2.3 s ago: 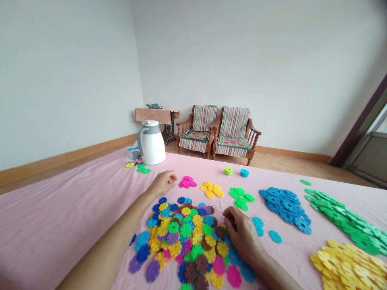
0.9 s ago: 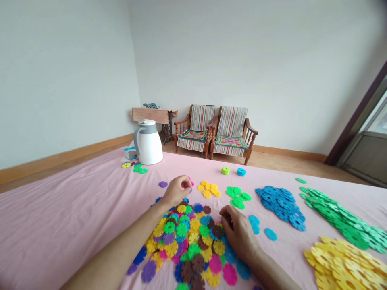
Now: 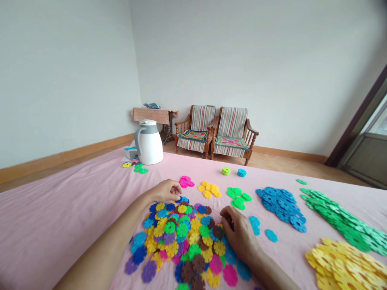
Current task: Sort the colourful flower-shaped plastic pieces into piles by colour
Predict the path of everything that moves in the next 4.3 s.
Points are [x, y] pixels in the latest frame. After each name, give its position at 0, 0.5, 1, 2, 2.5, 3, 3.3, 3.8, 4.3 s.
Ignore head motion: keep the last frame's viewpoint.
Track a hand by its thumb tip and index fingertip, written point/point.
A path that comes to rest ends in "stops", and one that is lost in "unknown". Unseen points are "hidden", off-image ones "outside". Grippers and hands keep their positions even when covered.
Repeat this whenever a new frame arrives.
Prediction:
heap of mixed-colour flower pieces: [184, 239] [184, 239] [184, 239] [184, 239] [189, 245] [192, 246] [201, 246] [210, 247] [219, 249]
dark blue flower piece: [179, 199] [179, 198] [180, 192] [221, 215] [221, 217] [221, 218] [223, 219] hidden hidden
left hand: [180, 199]/[181, 196] [178, 199]/[180, 198] [178, 192]/[180, 191] [218, 215]/[220, 213] [154, 248]/[166, 207] [161, 259]/[168, 208] [176, 258]/[184, 204] unknown
right hand: [226, 220]/[222, 220] [227, 221]/[221, 220] [227, 221]/[222, 221] [222, 218]/[220, 219] [226, 216]/[222, 213] [227, 215]/[223, 214] [229, 214]/[224, 211] [232, 211]/[228, 209] [232, 212]/[226, 209]

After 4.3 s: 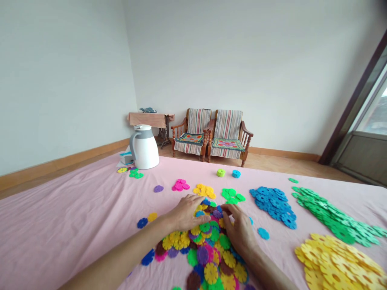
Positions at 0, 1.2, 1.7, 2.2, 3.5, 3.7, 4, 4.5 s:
heap of mixed-colour flower pieces: [207, 246] [202, 243] [200, 244] [190, 241] stops
brown flower piece: hidden hidden hidden [199, 212] [177, 196] [161, 195] [153, 204] [153, 204]
left hand: [212, 222]/[209, 199] [203, 219]/[210, 212] [201, 224]/[208, 220] [199, 217]/[204, 214] [177, 191]/[180, 193] [161, 192]/[163, 195] [158, 194]/[161, 195] [165, 225]/[167, 218]
right hand: [225, 212]/[219, 210] [221, 219]/[214, 212] [217, 227]/[208, 225] [209, 225]/[204, 218] stops

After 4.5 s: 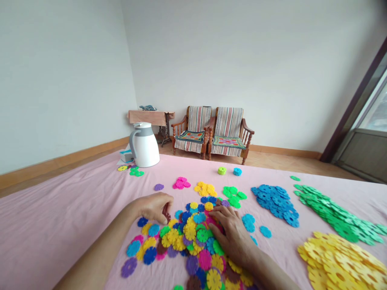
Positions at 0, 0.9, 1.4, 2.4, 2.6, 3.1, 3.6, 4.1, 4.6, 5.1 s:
brown flower piece: [167, 216] [174, 210] [178, 206] [158, 202] stops
purple flower piece: hidden hidden hidden [191, 235] [193, 229] [192, 220] [160, 185] stops
purple flower piece: hidden hidden hidden hidden hidden [199, 235] [199, 235] [199, 235] [200, 228] [201, 221]
left hand: [165, 223]/[168, 216] [178, 222]/[185, 215] [179, 215]/[184, 212] [184, 245]/[194, 233] [187, 234]/[196, 229] [197, 224]/[201, 227] [160, 186]/[162, 183] [192, 221]/[193, 219] [204, 241]/[210, 231] [201, 214]/[209, 218]

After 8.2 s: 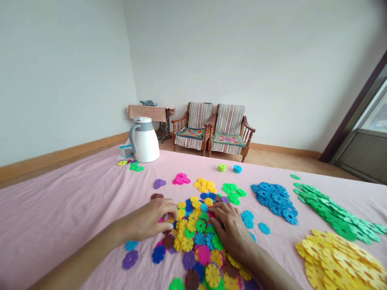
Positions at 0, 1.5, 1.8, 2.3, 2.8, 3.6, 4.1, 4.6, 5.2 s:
heap of mixed-colour flower pieces: [197, 240] [197, 240] [197, 240] [197, 240] [197, 240] [196, 240] [199, 232] [206, 242] [208, 240]
brown flower piece: [168, 240] [167, 229] [165, 226] [147, 197] [147, 202] stops
purple flower piece: [130, 259] [130, 259] [130, 259] [130, 259] [129, 260] [173, 232] [172, 231] hidden hidden
dark blue flower piece: [141, 217] [141, 217] [141, 217] [141, 217] [141, 218] [176, 215] [177, 213] hidden hidden
left hand: [171, 226]/[175, 226] [165, 238]/[169, 231] [167, 238]/[168, 230] [157, 195]/[155, 195] [118, 267]/[149, 215] [169, 225]/[180, 213] outside/[232, 277] [200, 232]/[207, 224] [212, 207]/[217, 210]
right hand: [213, 217]/[207, 214] [213, 217]/[207, 215] [213, 218]/[208, 215] [213, 217]/[207, 213] [213, 217]/[208, 215] [213, 217]/[208, 215] [228, 202]/[222, 204] [227, 205]/[224, 203] [228, 205]/[222, 198]

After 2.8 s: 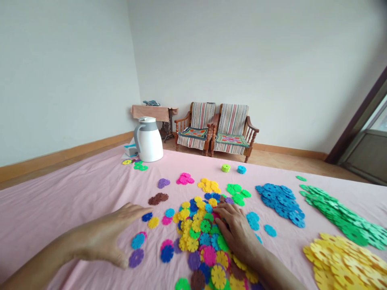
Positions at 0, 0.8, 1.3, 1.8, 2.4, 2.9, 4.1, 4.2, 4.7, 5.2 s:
heap of mixed-colour flower pieces: [201, 239] [203, 240] [207, 232] [212, 242] [213, 241] [208, 240] stops
purple flower piece: [136, 258] [179, 231] [178, 231] hidden hidden hidden hidden hidden hidden hidden
dark blue flower piece: [147, 217] [181, 214] [183, 213] hidden hidden hidden hidden hidden hidden hidden
left hand: [125, 265]/[154, 213] [174, 224]/[185, 213] outside/[239, 279] [205, 232]/[213, 224] [217, 207]/[222, 211] [210, 208]/[215, 210] [163, 175]/[166, 171] [172, 176]/[175, 175] [208, 225]/[212, 216] [194, 202]/[198, 204]
right hand: [219, 217]/[213, 215] [218, 218]/[213, 215] [234, 203]/[227, 204] [232, 206]/[229, 204] [233, 205]/[227, 198] [233, 205]/[228, 206] stops

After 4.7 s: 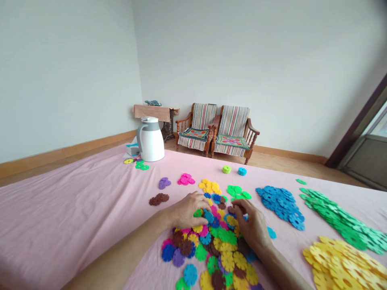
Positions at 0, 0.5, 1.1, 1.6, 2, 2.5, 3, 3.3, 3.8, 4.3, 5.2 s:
purple flower piece: hidden hidden hidden [205, 222] [204, 227] [203, 224] [165, 180] [165, 181] [166, 182] [166, 182] hidden
purple flower piece: hidden hidden hidden hidden hidden hidden hidden hidden hidden [214, 225] [164, 181]
left hand: [209, 225]/[213, 216] [195, 202]/[199, 205] [203, 214]/[210, 209] [198, 226]/[211, 227] [204, 235]/[209, 226] [203, 226]/[207, 224] [163, 179]/[164, 178] [186, 185]/[188, 186] [225, 275]/[240, 275] [215, 229]/[220, 228] [162, 177]/[164, 173]
right hand: [236, 206]/[231, 206] [234, 207]/[230, 208] [220, 225]/[210, 221] [224, 224]/[218, 222] [224, 223]/[217, 220] [223, 223]/[217, 221] [224, 222]/[218, 221] [226, 213]/[222, 213] [238, 204]/[234, 207] [236, 206]/[232, 209] [234, 207]/[232, 212]

